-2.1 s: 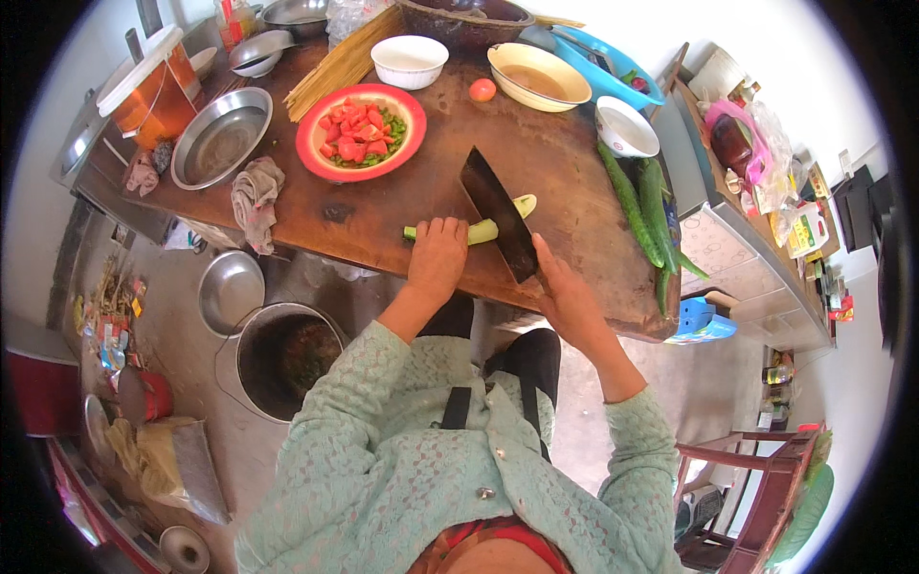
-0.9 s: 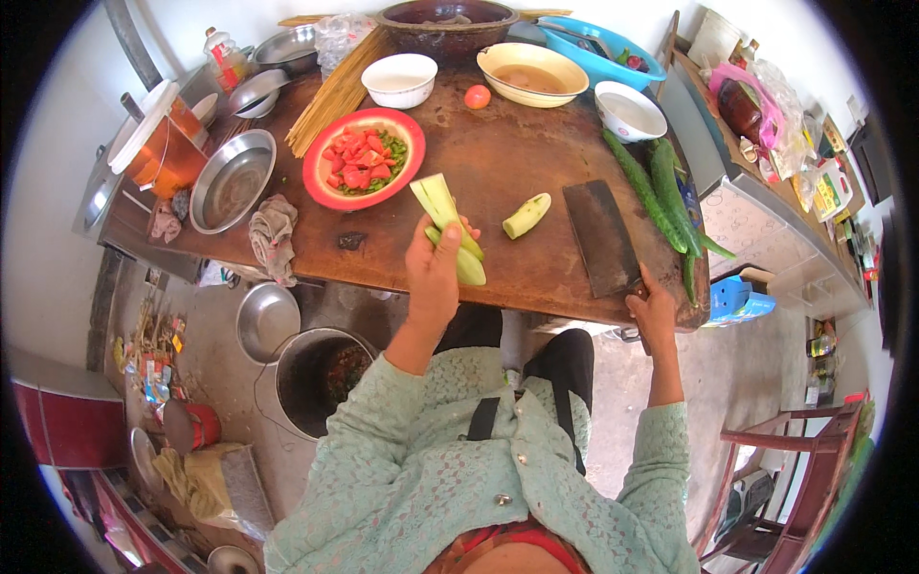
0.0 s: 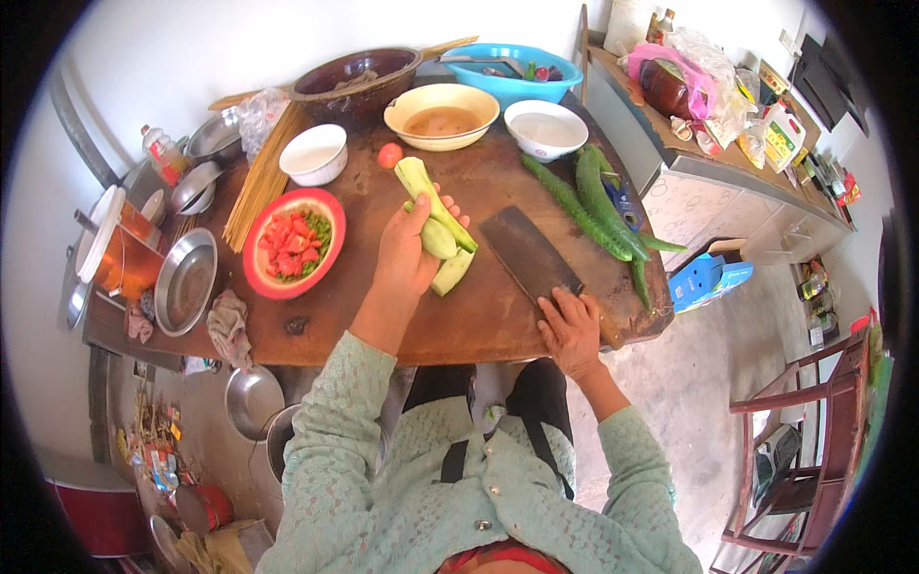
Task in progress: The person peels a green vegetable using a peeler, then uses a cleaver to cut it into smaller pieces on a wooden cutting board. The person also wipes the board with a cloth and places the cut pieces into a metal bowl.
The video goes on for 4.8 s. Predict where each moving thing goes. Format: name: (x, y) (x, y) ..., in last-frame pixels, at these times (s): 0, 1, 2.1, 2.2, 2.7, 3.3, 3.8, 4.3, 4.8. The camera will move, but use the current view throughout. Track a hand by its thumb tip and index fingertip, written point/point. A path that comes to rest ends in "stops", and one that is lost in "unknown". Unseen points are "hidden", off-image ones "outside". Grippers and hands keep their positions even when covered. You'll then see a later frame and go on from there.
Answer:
thick peeled cucumber piece: (452, 271) (452, 271) (452, 271) (452, 271) (427, 259) (181, 301) (176, 283) (149, 287) (149, 287)
long thin peeled cucumber piece: (429, 198) (514, 114) (178, 282) stops
small tapered cucumber end: (437, 237) (524, 157) (219, 284) (202, 295) (202, 295) (202, 295) (200, 289) (198, 283) (201, 279)
left hand: (422, 196)/(437, 188) (522, 123)/(517, 116) (227, 245)/(216, 234) (290, 240)/(281, 225) (439, 276)/(425, 244) (204, 296)/(191, 288) (218, 285)/(207, 279) (210, 289)/(206, 269) (215, 285)/(207, 280)
right hand: (545, 325)/(545, 300) (554, 333)/(548, 314) (555, 325)/(552, 308) (554, 324)/(551, 307) (556, 319)/(552, 304) (563, 317)/(561, 302) stops

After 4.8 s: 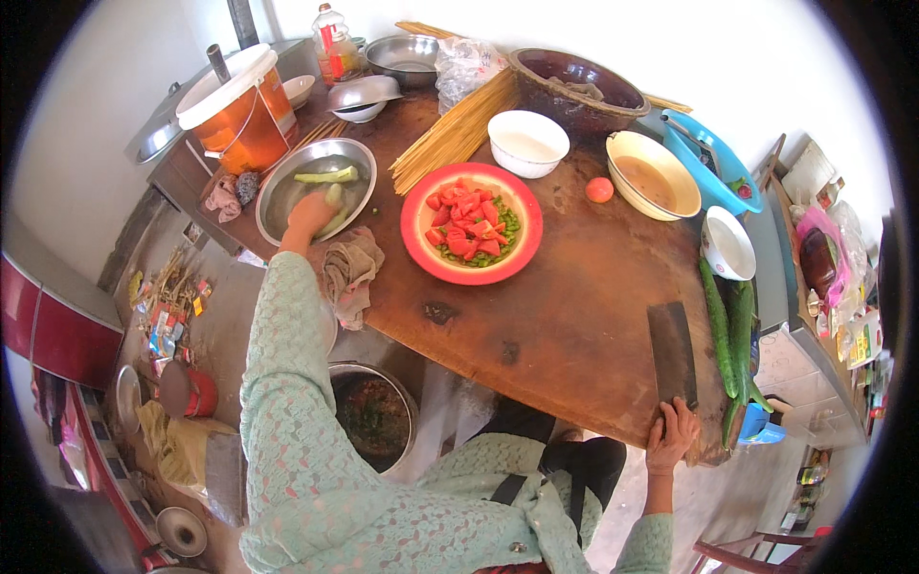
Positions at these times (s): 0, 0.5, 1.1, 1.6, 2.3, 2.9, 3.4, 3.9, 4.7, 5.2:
thick peeled cucumber piece: (335, 220) (335, 220) (335, 220) (335, 220) (335, 220) (335, 220) (335, 220) (335, 220) (342, 195) (324, 196)
long thin peeled cucumber piece: (326, 175) (326, 175) (326, 175) (326, 175) (326, 175) (326, 175) (326, 175) (314, 188) (294, 210) (294, 210)
left hand: (336, 205)/(327, 194) (332, 204)/(329, 198) (337, 205)/(346, 187) (334, 220)/(323, 202) (339, 212)/(330, 197) (337, 209)/(325, 196) (335, 203)/(326, 196) (335, 194)/(324, 185) (351, 196)/(352, 184) (344, 218)/(335, 204)

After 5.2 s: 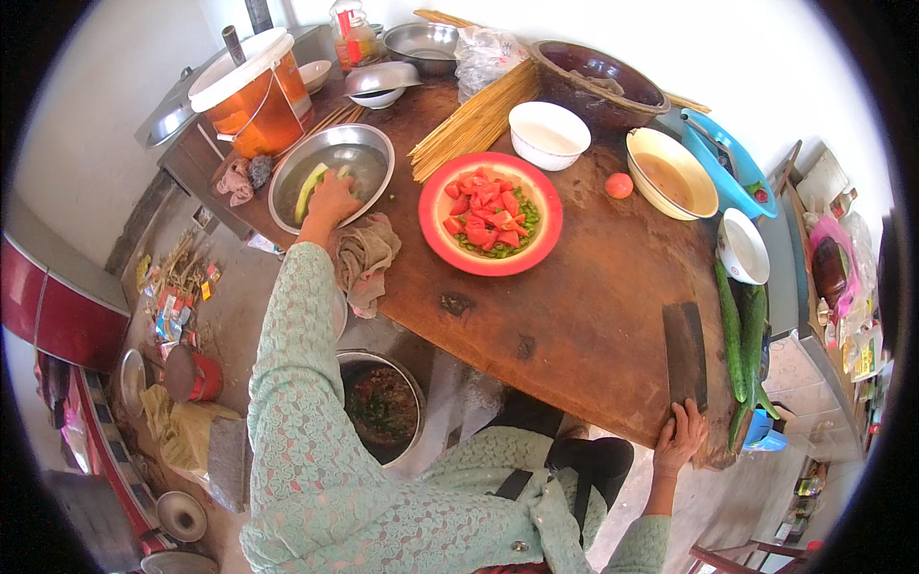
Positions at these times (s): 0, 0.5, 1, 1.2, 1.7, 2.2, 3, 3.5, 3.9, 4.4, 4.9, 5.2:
thick peeled cucumber piece: (345, 178) (349, 187) (342, 175) (343, 182) (334, 167) (372, 147) (603, 308) stops
long thin peeled cucumber piece: (309, 189) (309, 189) (309, 189) (309, 189) (309, 189) (309, 189) (309, 189) (309, 189) (321, 176) (337, 181) (342, 191) (344, 188)
left hand: (360, 204)/(351, 190) (347, 193)/(339, 173) (344, 180)/(338, 169) (339, 181)/(332, 181) (344, 181)/(323, 171) (385, 165)/(361, 132) (579, 327)/(595, 283) (577, 331)/(592, 283) (327, 195)/(315, 176) (328, 200)/(328, 199) stops

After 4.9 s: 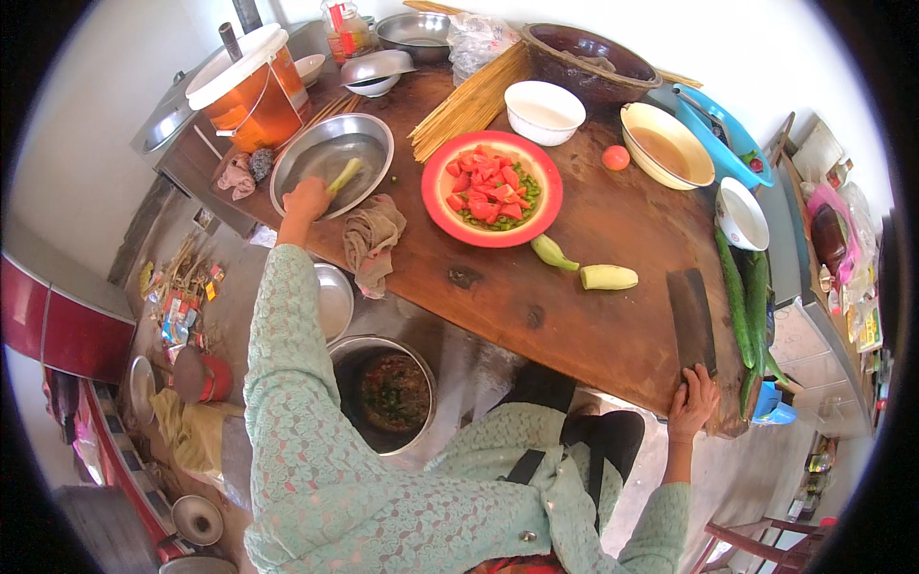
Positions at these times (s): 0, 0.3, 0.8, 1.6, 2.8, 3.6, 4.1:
cleaver with wooden handle: (692, 326) (692, 326) (692, 326) (692, 326) (750, 341) (711, 345) (709, 343)
long thin peeled cucumber piece: (343, 178) (345, 175) (331, 155) (542, 256) (664, 334) (677, 330) (677, 329)
left hand: (331, 193)/(320, 191) (333, 190)/(326, 188) (318, 175)/(321, 180) (486, 268)/(493, 244) (645, 316)/(660, 312) (664, 347)/(673, 341) (664, 345)/(674, 340)
right hand: (686, 386)/(689, 372) (686, 384)/(689, 370) (683, 387)/(687, 372) (702, 389)/(717, 367) (714, 423)/(740, 395) (711, 404)/(719, 390) (717, 403)/(726, 388)

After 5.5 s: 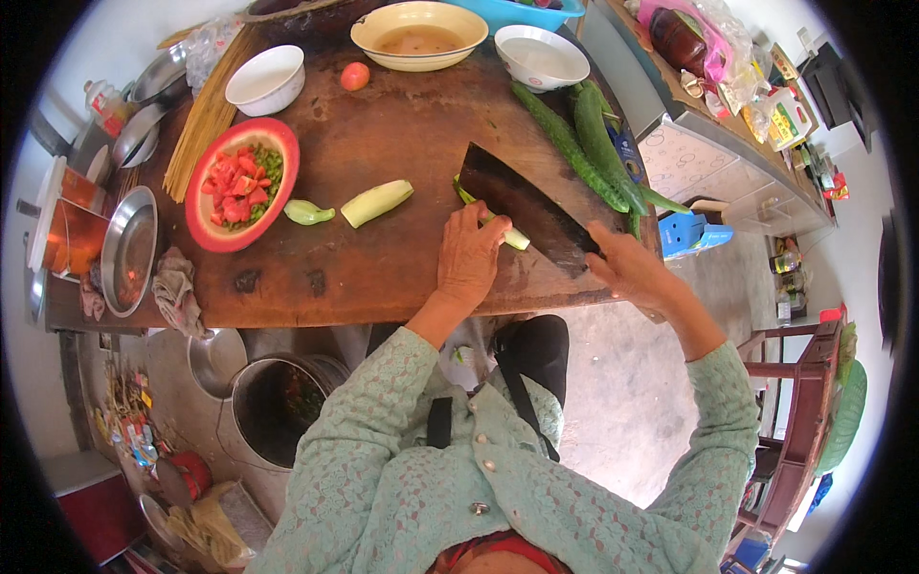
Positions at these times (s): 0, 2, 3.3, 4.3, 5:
cleaver with wooden handle: (530, 212) (525, 246) (464, 251) (522, 196) (476, 293)
thick peeled cucumber piece: (376, 202) (425, 260) (415, 267) (406, 293) (366, 302)
long thin peeled cucumber piece: (495, 222) (478, 236) stops
left hand: (498, 238)/(505, 226) (419, 252)/(433, 240) (436, 271)/(436, 247) (418, 281)/(412, 267) (325, 227)/(313, 197)
right hand: (589, 258)/(594, 243) (558, 319)/(558, 304) (533, 305)/(539, 285) (551, 264)/(546, 254) (525, 353)/(514, 334)

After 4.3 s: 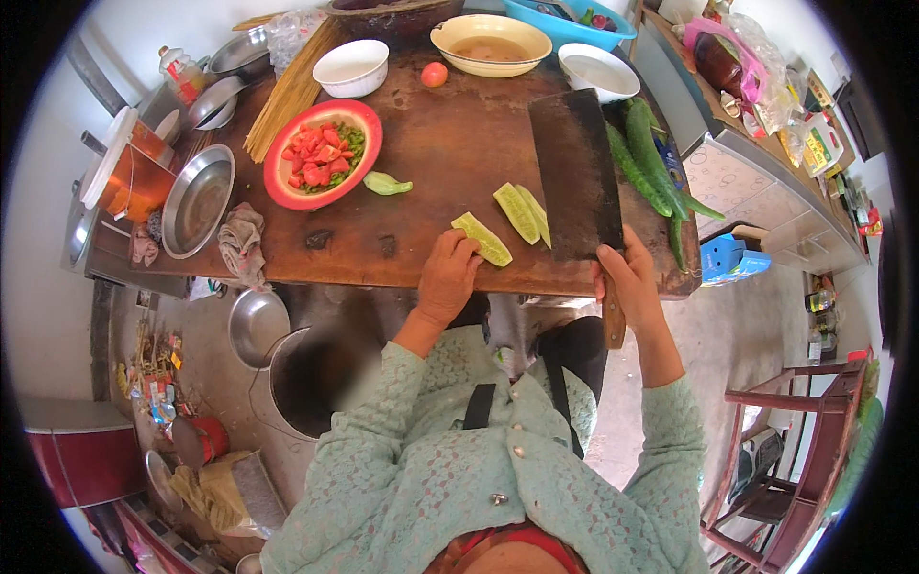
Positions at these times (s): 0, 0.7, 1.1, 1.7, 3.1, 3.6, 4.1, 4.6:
cleaver with wooden handle: (579, 187) (532, 272) (520, 273) (514, 229) (536, 198) (609, 212) (603, 212) (600, 209)
thick peeled cucumber piece: (482, 240) (455, 231) (455, 231) (455, 231) (455, 231) (455, 231) (520, 212) (505, 178)
small tapered cucumber end: (385, 184) (395, 186) (412, 198) (469, 238) (457, 244) (463, 249) hidden hidden
wide cucumber half: (517, 214) (517, 214) (517, 214) (517, 214) (517, 214) (517, 214) (529, 200) (523, 171)
small cucumber end half: hidden hidden hidden hidden hidden (477, 228) (494, 205) hidden
left hand: (479, 259)/(476, 245) (396, 203)/(389, 174) (409, 209)/(415, 191) (463, 252)/(463, 234) (455, 257)/(453, 246) (480, 265)/(466, 223) (526, 238)/(512, 195) (541, 185)/(516, 143)
right hand: (601, 247)/(597, 240) (571, 331)/(563, 315) (560, 324)/(558, 312) (563, 293)/(566, 275) (567, 254)/(559, 240) (619, 255)/(616, 249) stops

